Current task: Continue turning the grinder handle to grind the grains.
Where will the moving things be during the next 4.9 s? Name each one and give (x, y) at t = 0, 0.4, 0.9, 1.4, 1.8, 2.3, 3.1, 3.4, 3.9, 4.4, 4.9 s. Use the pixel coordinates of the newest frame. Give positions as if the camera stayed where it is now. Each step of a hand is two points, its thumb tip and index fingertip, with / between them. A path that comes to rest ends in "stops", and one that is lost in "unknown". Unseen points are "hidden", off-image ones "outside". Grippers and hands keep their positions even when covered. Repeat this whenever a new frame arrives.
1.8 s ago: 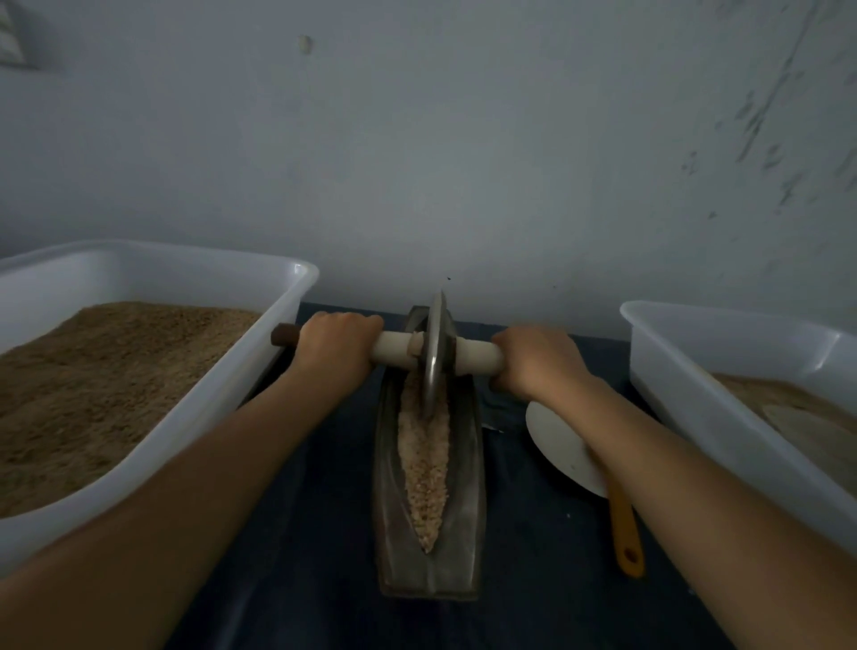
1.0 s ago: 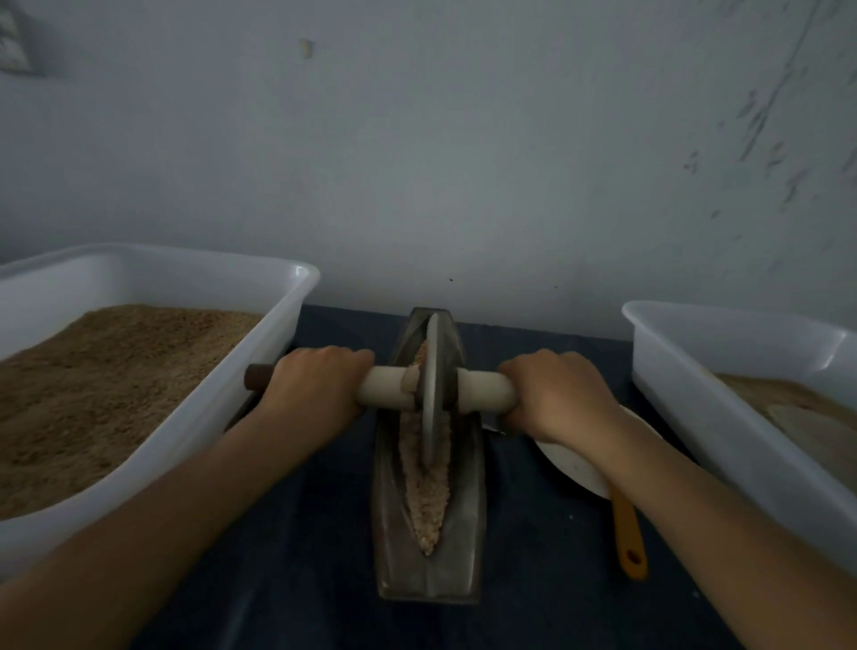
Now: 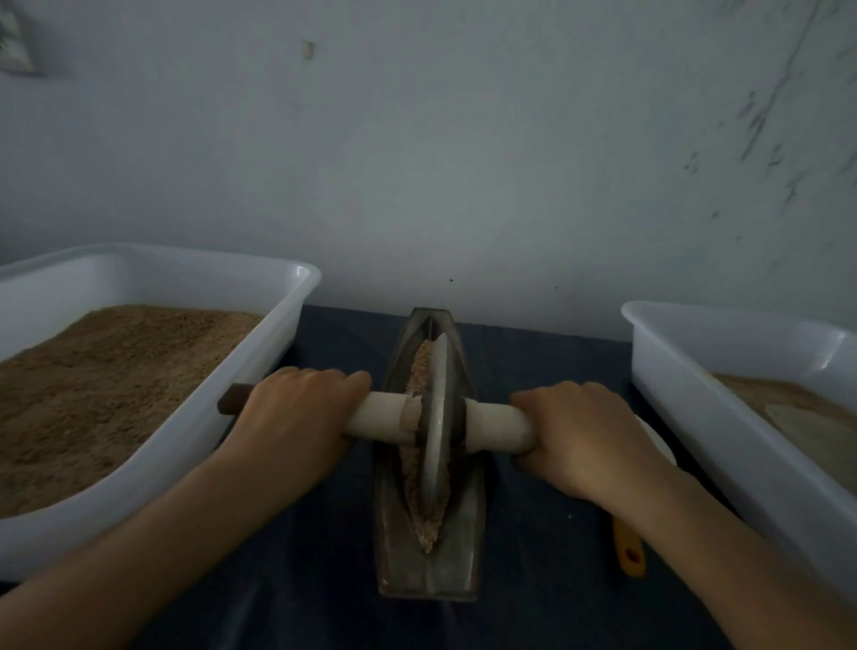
metal grinding wheel with wrapped wooden handles: (438, 422) (436, 359) (432, 413) (435, 374) (436, 366) (436, 410) (431, 398) (435, 422) (435, 349) (434, 424) (433, 369)
left hand: (374, 412)/(375, 391) (375, 349)/(374, 338) (371, 411)/(376, 385) (376, 368)/(374, 352) (379, 358)/(377, 340) (372, 401)/(375, 380) (373, 396)/(376, 377) (373, 413)/(369, 397) (378, 343)/(375, 326) (374, 419)/(375, 397) (376, 360)/(374, 346)
right hand: (502, 435)/(511, 431) (492, 372)/(495, 368) (500, 422)/(513, 425) (491, 385)/(496, 379) (491, 376)/(495, 370) (504, 424)/(512, 420) (493, 404)/(501, 403) (510, 430)/(527, 433) (498, 352)/(499, 358) (504, 435)/(525, 438) (495, 378)/(502, 372)

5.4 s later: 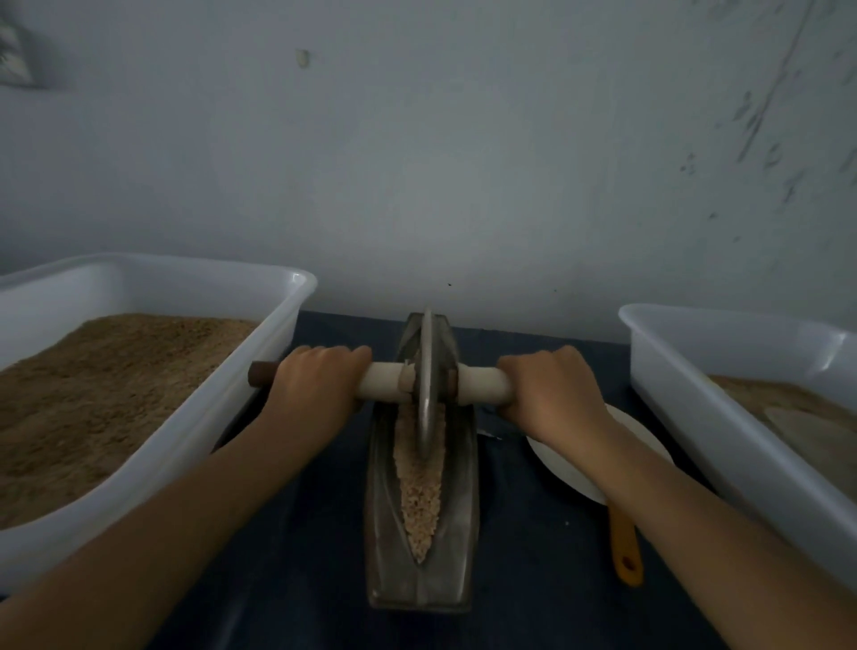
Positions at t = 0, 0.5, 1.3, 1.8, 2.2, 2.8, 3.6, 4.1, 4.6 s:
metal grinding wheel with wrapped wooden handles: (427, 383) (427, 421) (427, 409) (426, 400) (427, 357) (428, 420) (427, 400) (427, 407) (430, 359)
left hand: (373, 379)/(372, 358) (370, 408)/(365, 394) (371, 404)/(374, 381) (368, 392)/(366, 376) (371, 352)/(366, 339) (366, 409)/(367, 393) (370, 393)/(371, 372) (369, 396)/(369, 380) (373, 351)/(370, 337)
right hand: (491, 389)/(498, 387) (504, 431)/(527, 435) (500, 414)/(515, 417) (492, 413)/(504, 406) (501, 355)/(498, 361) (506, 434)/(521, 429) (498, 402)/(508, 401) (504, 414)/(515, 411) (506, 368)/(507, 367)

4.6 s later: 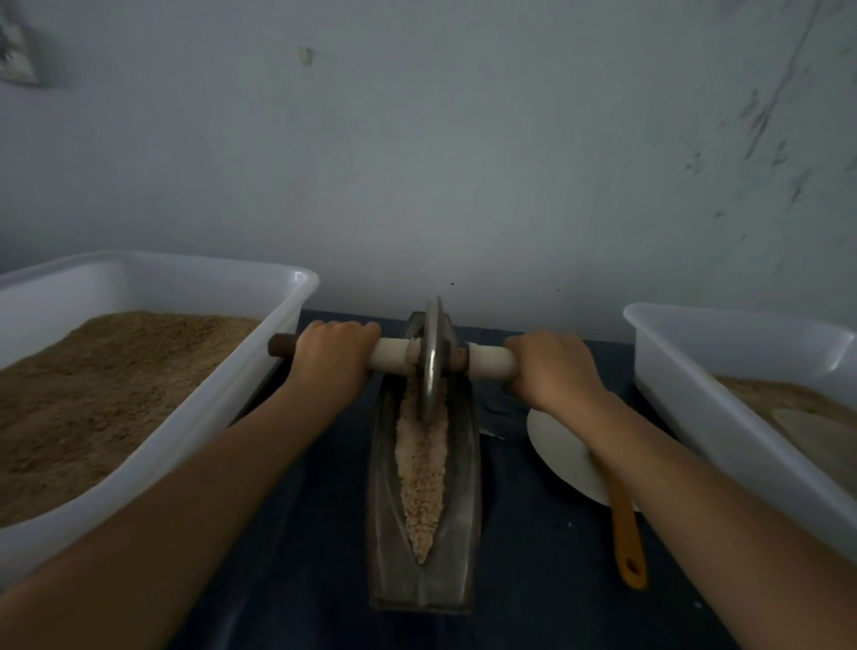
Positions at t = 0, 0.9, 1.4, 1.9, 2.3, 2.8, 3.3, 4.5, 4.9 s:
metal grinding wheel with wrapped wooden handles: (433, 358) (435, 360) (433, 413) (430, 399) (434, 360) (429, 433) (434, 358) (428, 355) (433, 408)
left hand: (375, 349)/(372, 335) (375, 350)/(372, 338) (372, 406)/(375, 382) (372, 388)/(374, 369) (379, 348)/(375, 334) (370, 425)/(368, 407) (375, 346)/(372, 336) (371, 348)/(368, 334) (375, 401)/(377, 378)
right hand: (508, 367)/(509, 366) (507, 373)/(510, 369) (512, 421)/(523, 424) (508, 410)/(524, 411) (505, 372)/(508, 368) (521, 445)/(532, 438) (508, 367)/(507, 363) (509, 360)/(507, 353) (513, 416)/(527, 418)

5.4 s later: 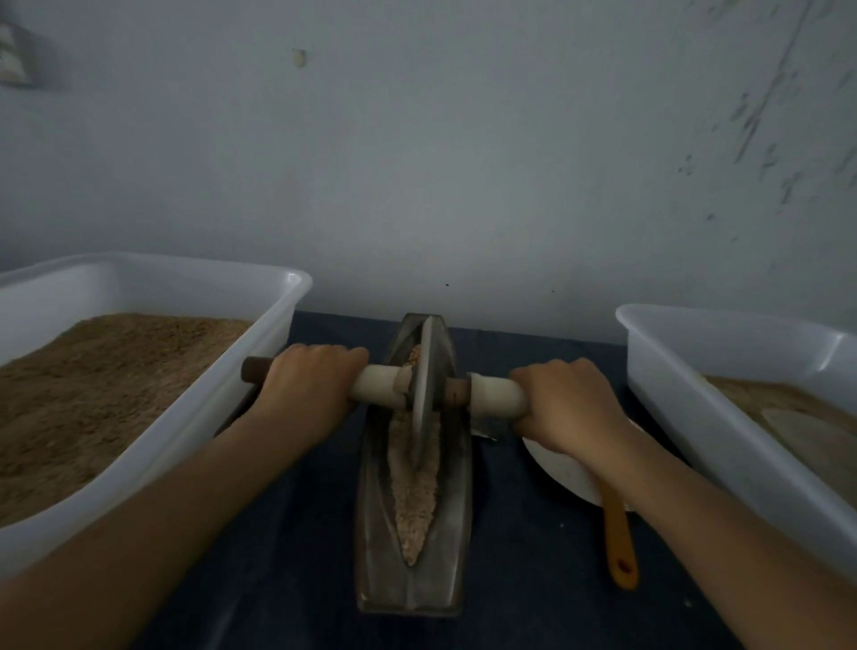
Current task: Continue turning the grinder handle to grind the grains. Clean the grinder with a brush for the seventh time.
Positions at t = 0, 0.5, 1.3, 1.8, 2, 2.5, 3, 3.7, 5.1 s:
metal grinding wheel with wrapped wooden handles: (424, 390) (421, 379) (426, 366) (429, 414) (421, 433) (429, 361) (422, 426) (422, 361) (422, 362)
left hand: (368, 376)/(366, 364) (367, 372)/(366, 353) (366, 356)/(365, 342) (369, 404)/(370, 385) (361, 430)/(356, 408) (371, 350)/(367, 340) (366, 422)/(367, 400) (368, 351)/(365, 339) (360, 366)/(360, 350)
right hand: (502, 406)/(509, 399) (500, 384)/(508, 384) (503, 378)/(503, 370) (511, 432)/(532, 434) (515, 445)/(525, 439) (501, 372)/(503, 368) (518, 448)/(540, 443) (502, 366)/(502, 363) (586, 518)/(555, 477)

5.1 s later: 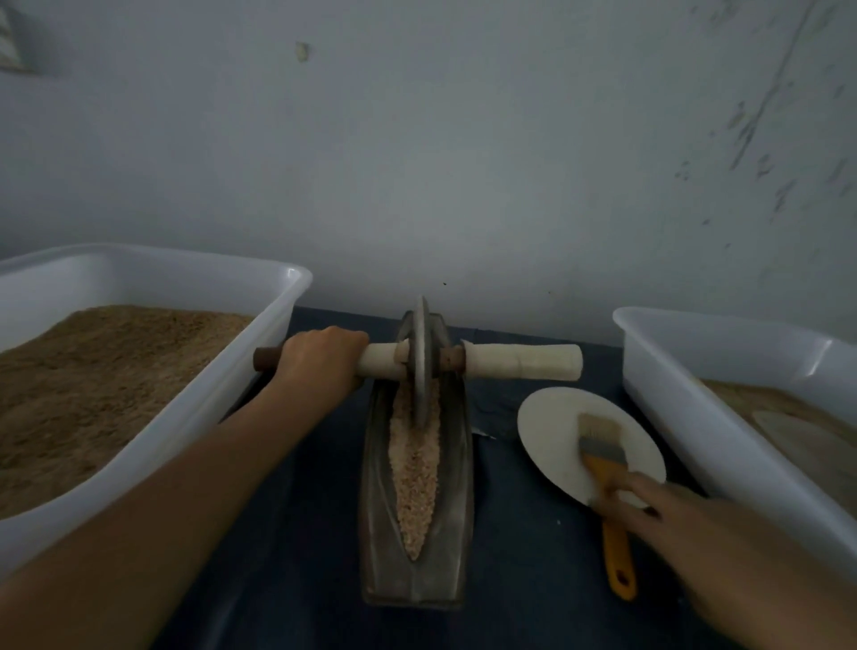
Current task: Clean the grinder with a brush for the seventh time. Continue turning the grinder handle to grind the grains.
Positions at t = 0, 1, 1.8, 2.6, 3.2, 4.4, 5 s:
metal grinding wheel with wrapped wooden handles: (422, 360) (421, 364) (422, 363) (423, 389) (426, 409) stops
orange-handled brush: (611, 496) (448, 429) (444, 394) (485, 270) (451, 300) (540, 258) (577, 390)
left hand: (360, 364)/(361, 347) (359, 366)/(359, 351) (360, 365)/(361, 349) (337, 432)/(349, 391) (332, 422)/(344, 395) (334, 431)/(345, 395) (329, 433)/(343, 393)
right hand: (584, 517)/(553, 476) (443, 344)/(458, 378) (444, 309)/(462, 333) (489, 246)/(496, 264) (456, 265)/(466, 290) (565, 234)/(552, 258) unknown

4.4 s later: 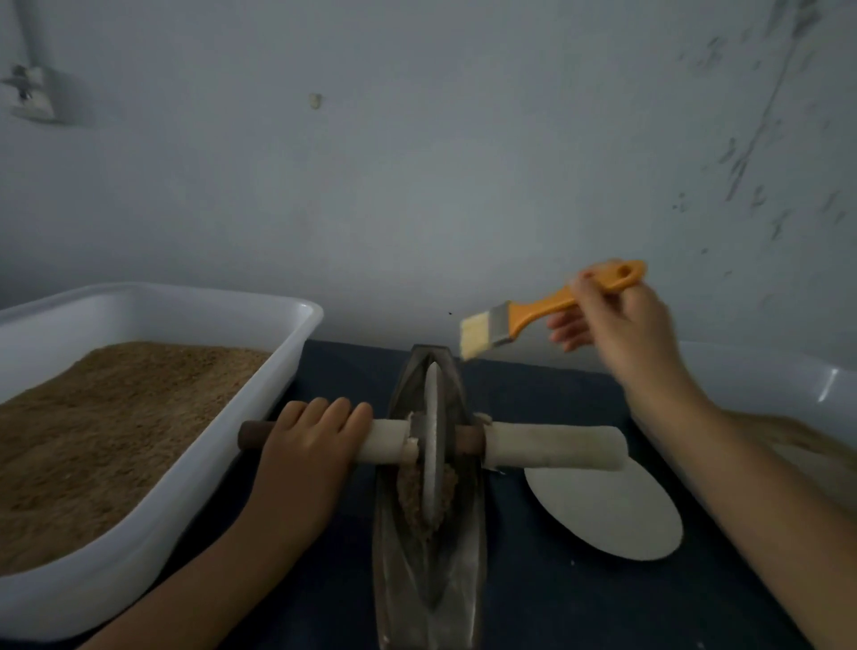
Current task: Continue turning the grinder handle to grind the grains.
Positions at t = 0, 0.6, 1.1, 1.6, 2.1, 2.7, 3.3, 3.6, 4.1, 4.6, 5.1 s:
metal grinding wheel with wrapped wooden handles: (434, 442) (434, 439) (434, 438) (434, 413) (444, 416) (441, 425) (440, 424) (441, 459) (434, 384) (439, 452) (435, 408)
orange-handled brush: (546, 307) (587, 435) (638, 593) stops
left hand: (345, 468)/(357, 432) (341, 469)/(355, 429) (344, 461)/(355, 430) (353, 446)/(360, 412) (384, 415)/(387, 384) (377, 422)/(382, 395) (379, 421)/(385, 390) (352, 496)/(368, 445) (380, 378)/(377, 363) (373, 448)/(383, 413) (379, 402)/(380, 378)

